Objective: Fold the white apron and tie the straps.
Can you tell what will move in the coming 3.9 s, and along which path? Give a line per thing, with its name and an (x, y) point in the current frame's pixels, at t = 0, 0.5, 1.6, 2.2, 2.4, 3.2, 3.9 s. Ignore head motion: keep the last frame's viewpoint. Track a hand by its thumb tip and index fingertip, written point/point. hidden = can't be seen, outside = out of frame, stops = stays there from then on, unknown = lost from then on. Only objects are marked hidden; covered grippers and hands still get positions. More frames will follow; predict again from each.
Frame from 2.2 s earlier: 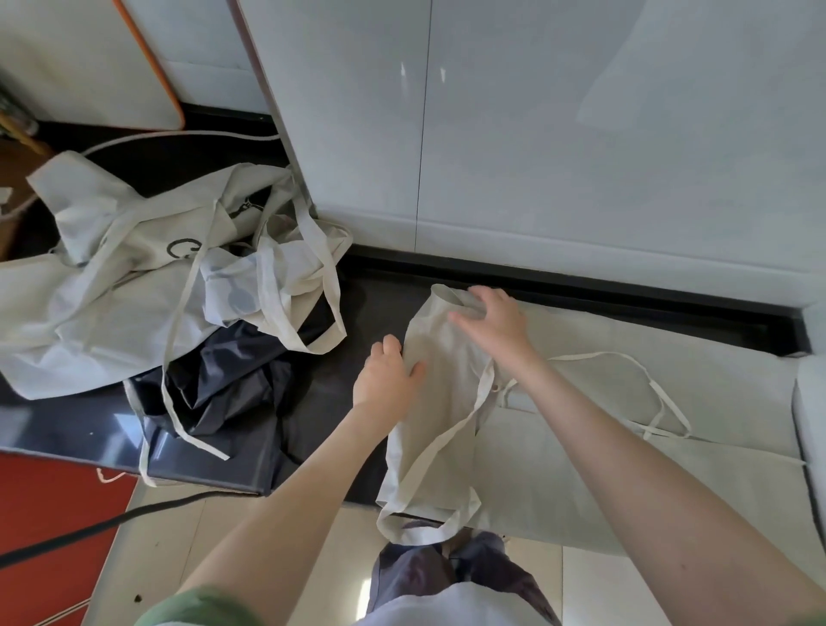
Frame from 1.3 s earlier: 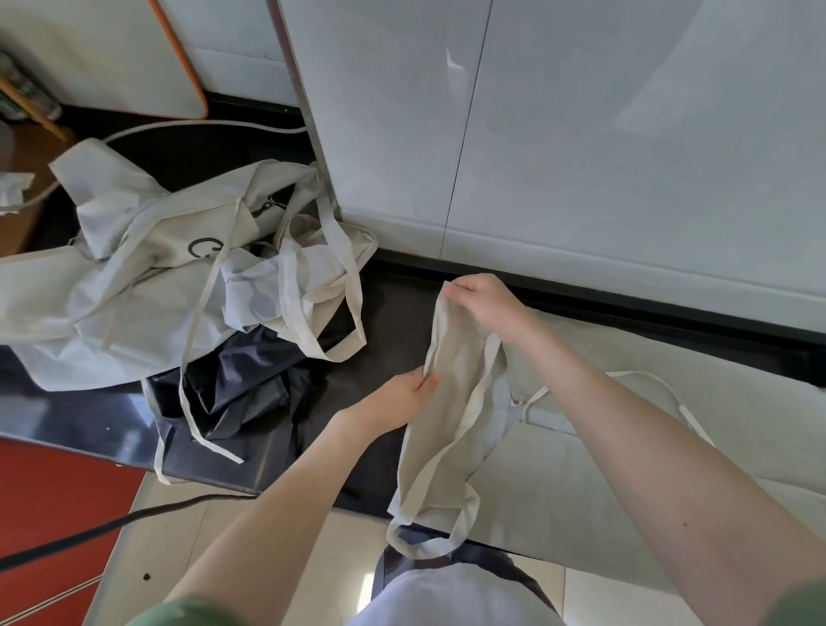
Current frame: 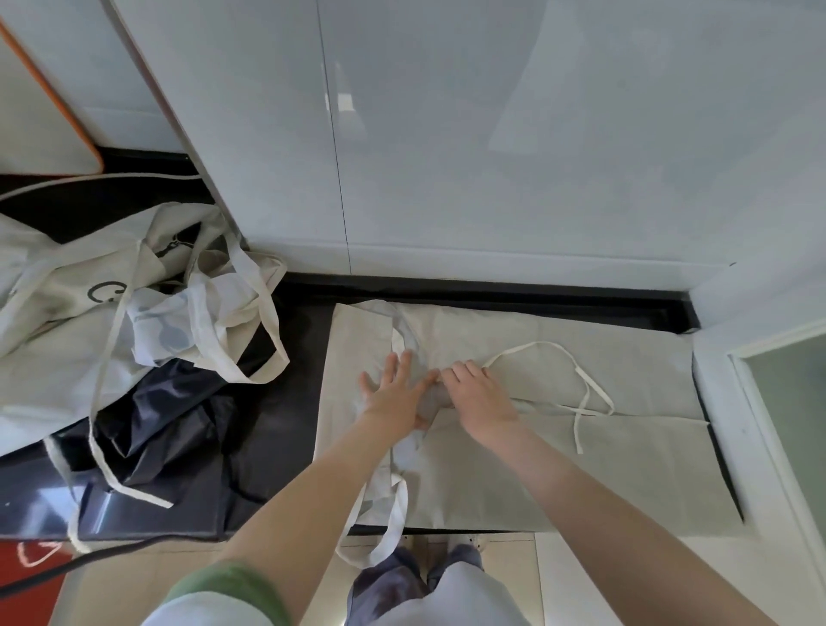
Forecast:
left hand: (423, 420)/(433, 362) (419, 422)/(438, 361) (418, 417)/(438, 363) (430, 433)/(440, 366) (444, 435)/(440, 369) (447, 440)/(441, 369) (447, 424)/(435, 364)
right hand: (456, 384)/(441, 366) (449, 388)/(442, 375) (471, 366)/(469, 358) (453, 433)/(445, 405) (457, 420)/(451, 408) (453, 408)/(443, 404) (607, 381)/(601, 372)

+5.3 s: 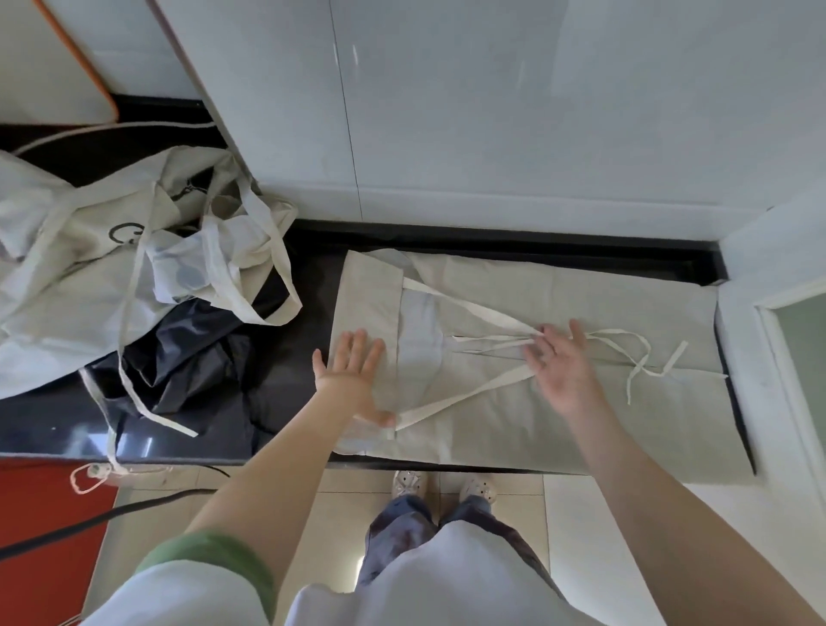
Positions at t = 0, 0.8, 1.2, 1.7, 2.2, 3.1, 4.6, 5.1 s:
white apron with frying pan print: (523, 368) (530, 370) (523, 370) (530, 367) (519, 371) (521, 374) (524, 321) (520, 324)
left hand: (394, 420)/(374, 335) (384, 294)/(381, 265) (423, 273)/(421, 242) (478, 330)/(482, 270) (452, 380)/(478, 301) (468, 289)/(465, 255) (504, 253)/(493, 247) (498, 265)/(491, 261)
right hand: (540, 331)/(563, 319) (521, 320)/(534, 283) (491, 308)/(501, 280) (476, 353)/(477, 335) (554, 285)/(552, 276) (564, 323)/(579, 271) (555, 317)/(549, 286) (561, 307)/(556, 296)

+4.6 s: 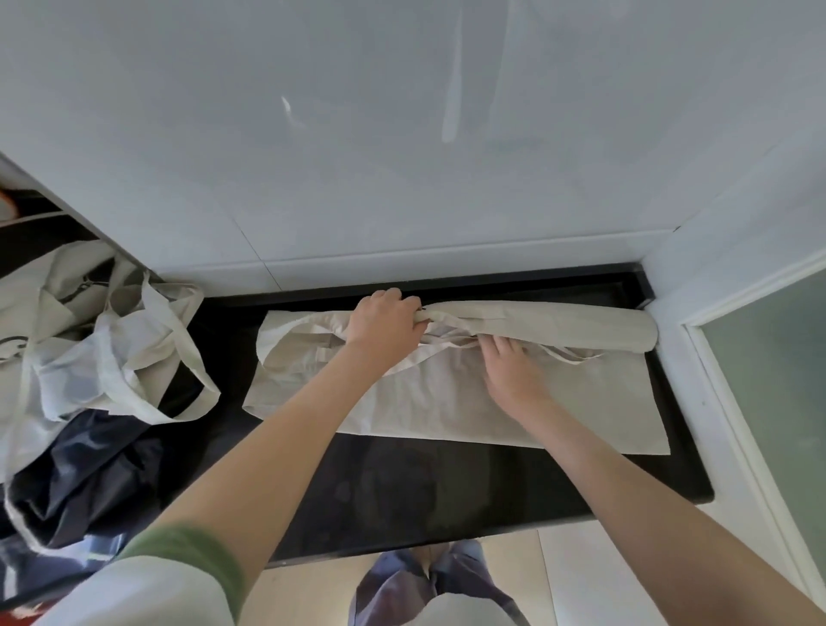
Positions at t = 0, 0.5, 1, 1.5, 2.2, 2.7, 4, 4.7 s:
white apron with frying pan print: (458, 372) (454, 376) (453, 377) (453, 379) (448, 401) (435, 398) (428, 397) (467, 396)
left hand: (424, 309)/(414, 301) (418, 323)/(414, 317) (414, 325)/(418, 318) (405, 351)/(418, 344) (421, 402)/(383, 406) (482, 432)/(487, 379) (490, 408)/(489, 359) (341, 356)/(340, 336)
right hand: (491, 361)/(481, 330) (494, 351)/(490, 339) (479, 339)/(478, 349) (418, 435)/(426, 447) (601, 406)/(610, 403) (597, 388)/(606, 374) (574, 398)/(581, 382) (505, 378)/(505, 349)

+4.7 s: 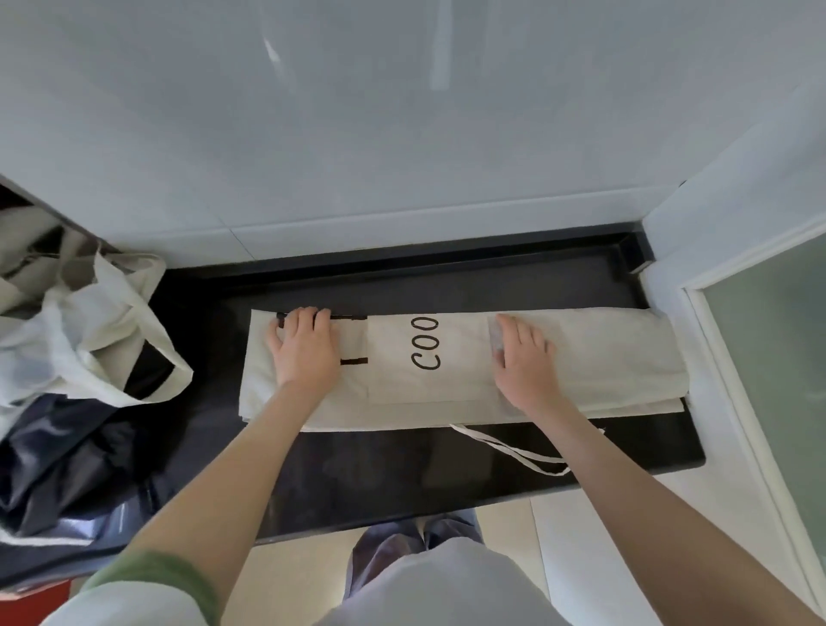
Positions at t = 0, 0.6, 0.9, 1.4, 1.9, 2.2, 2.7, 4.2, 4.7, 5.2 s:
white apron with frying pan print: (458, 368) (444, 368) (455, 364) (460, 362) (459, 362) (470, 363) (469, 361) (407, 376) (409, 373) (393, 372)
left hand: (324, 329)/(322, 308) (261, 336)/(251, 323) (305, 360)/(294, 320) (263, 374)/(242, 373) (276, 362)/(262, 338) (295, 329)/(303, 324) (343, 342)/(356, 312) (541, 419)/(557, 391) (544, 428)/(578, 417) (560, 346)/(565, 362)
right hand: (498, 348)/(498, 317) (414, 337)/(395, 324) (352, 351)/(348, 318) (352, 357)/(355, 320) (296, 370)/(296, 374) (294, 373)/(283, 362) (356, 335)/(349, 317) (631, 398)/(638, 416) (632, 408)/(650, 405) (542, 402)/(566, 370)

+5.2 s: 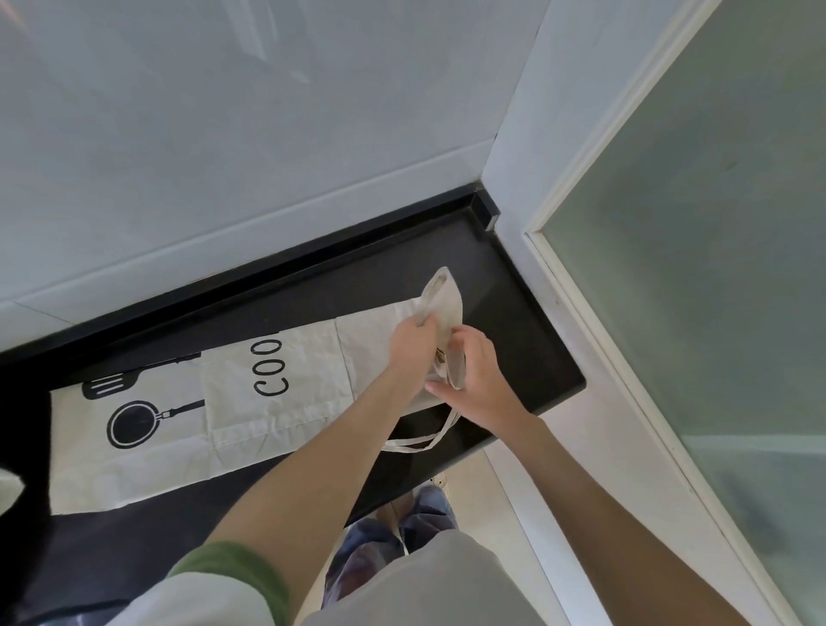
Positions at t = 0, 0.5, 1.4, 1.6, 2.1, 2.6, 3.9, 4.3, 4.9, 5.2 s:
white apron with frying pan print: (265, 398) (265, 397) (268, 389) (267, 387) (267, 384) (264, 385) (235, 388) (235, 390) (205, 394) (200, 393)
left hand: (429, 319)/(437, 333) (419, 294)/(425, 312) (424, 305)/(427, 320) (420, 301)/(425, 322) (408, 312)/(401, 311) (426, 352)/(414, 326) (350, 340)/(349, 339) (359, 373)/(341, 338) (322, 318)/(344, 341) (299, 339)/(310, 351)
right hand: (425, 378)/(440, 340) (444, 382)/(437, 331) (436, 294)/(429, 301) (436, 295)/(440, 301) (426, 346)/(432, 319) (434, 336)/(439, 308) (372, 356)/(377, 319) (368, 365)/(380, 336) (333, 331)/(340, 348) (327, 360)/(309, 350)

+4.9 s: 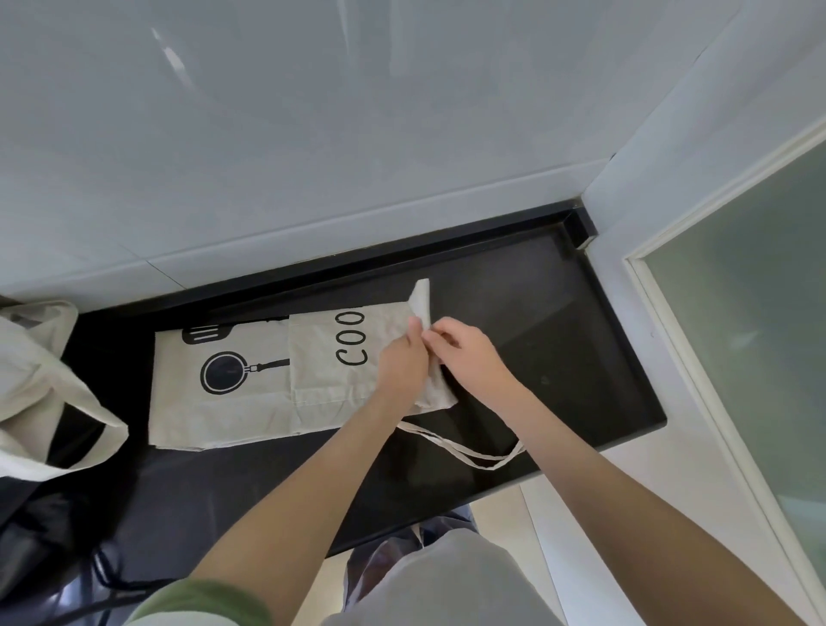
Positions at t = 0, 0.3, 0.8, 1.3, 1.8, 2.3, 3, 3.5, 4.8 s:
white apron with frying pan print: (299, 374) (292, 372) (274, 387) (273, 396) (268, 406) (272, 408) (243, 422) (240, 445) (289, 400)
left hand: (416, 317)/(429, 341) (389, 334)/(395, 346) (369, 364)/(346, 360) (372, 387)/(365, 335) (355, 370)/(331, 331) (359, 404)/(343, 342) (320, 337)/(325, 348) (264, 372)/(292, 374) (290, 379)/(271, 367)
right hand: (427, 331)/(430, 350) (414, 358)/(396, 345) (391, 376)/(397, 328) (392, 371)/(394, 321) (376, 417)/(399, 395) (396, 412)/(401, 420) (337, 379)/(340, 383) (304, 412)/(298, 363) (311, 385)/(312, 352)

